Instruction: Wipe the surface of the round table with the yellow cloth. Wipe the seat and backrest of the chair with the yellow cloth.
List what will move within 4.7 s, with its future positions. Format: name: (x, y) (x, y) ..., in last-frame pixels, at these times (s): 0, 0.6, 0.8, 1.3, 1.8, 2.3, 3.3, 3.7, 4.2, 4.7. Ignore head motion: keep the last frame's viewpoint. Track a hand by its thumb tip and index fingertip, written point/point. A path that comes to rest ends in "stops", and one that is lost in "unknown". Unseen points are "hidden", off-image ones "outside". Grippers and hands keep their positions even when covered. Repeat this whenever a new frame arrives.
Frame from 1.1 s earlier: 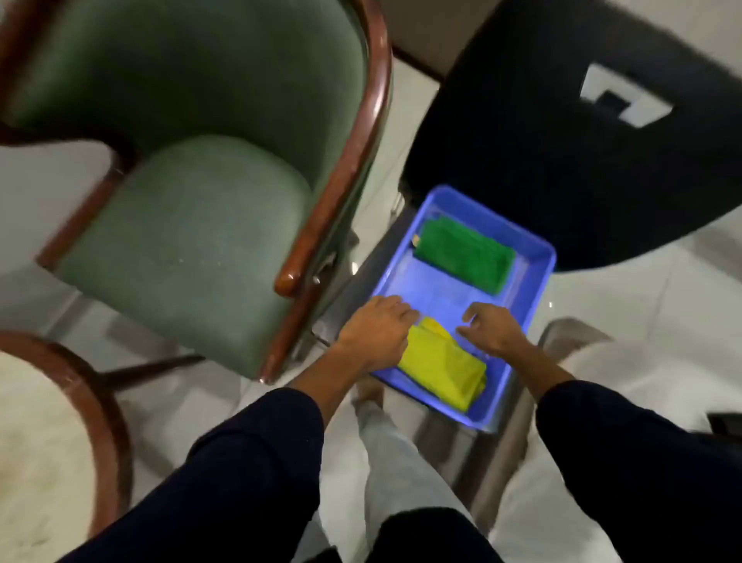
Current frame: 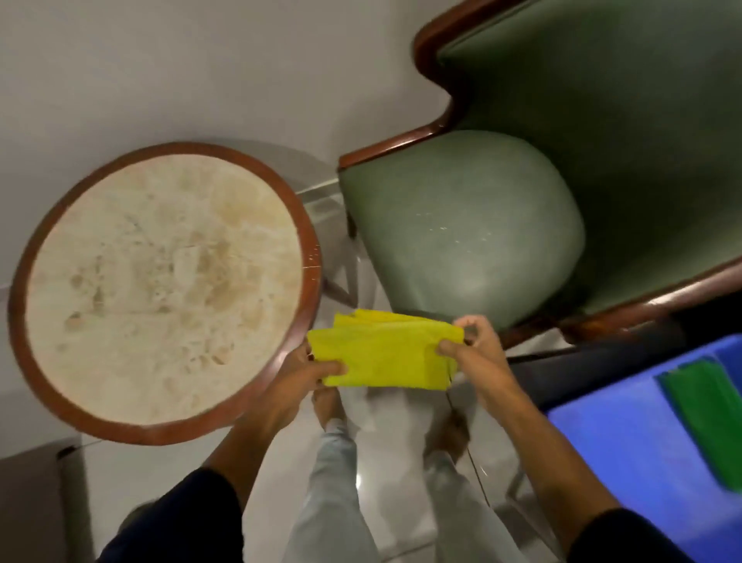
yellow cloth: (386, 352) (275, 211) (210, 197) (238, 239) (259, 307) (449, 261) (390, 194) (516, 260) (431, 239) (697, 177)
left hand: (345, 368)/(338, 338) (205, 280)/(184, 259) (187, 276)/(175, 256) (189, 271)/(176, 257) (265, 299)/(271, 280) (400, 258)/(411, 236) (334, 218)/(329, 204) (339, 221)/(331, 206) (413, 234)/(395, 218) (618, 222)/(627, 207)
right hand: (427, 345)/(437, 322) (263, 210)/(300, 193) (211, 229)/(222, 202) (233, 265)/(238, 233) (289, 316)/(304, 312) (471, 234)/(503, 218) (373, 214)/(380, 188) (495, 248)/(523, 243) (435, 278)/(455, 282) outside

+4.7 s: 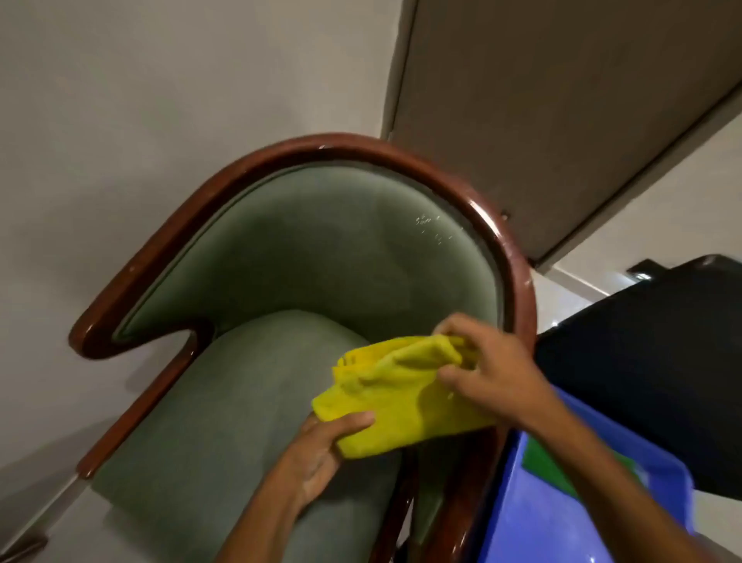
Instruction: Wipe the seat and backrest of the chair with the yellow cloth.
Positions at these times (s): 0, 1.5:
yellow cloth: (400, 395) (463, 286)
left hand: (380, 427)/(383, 390) (244, 267)/(186, 212)
right hand: (438, 374)/(427, 346) (453, 314)/(462, 282)

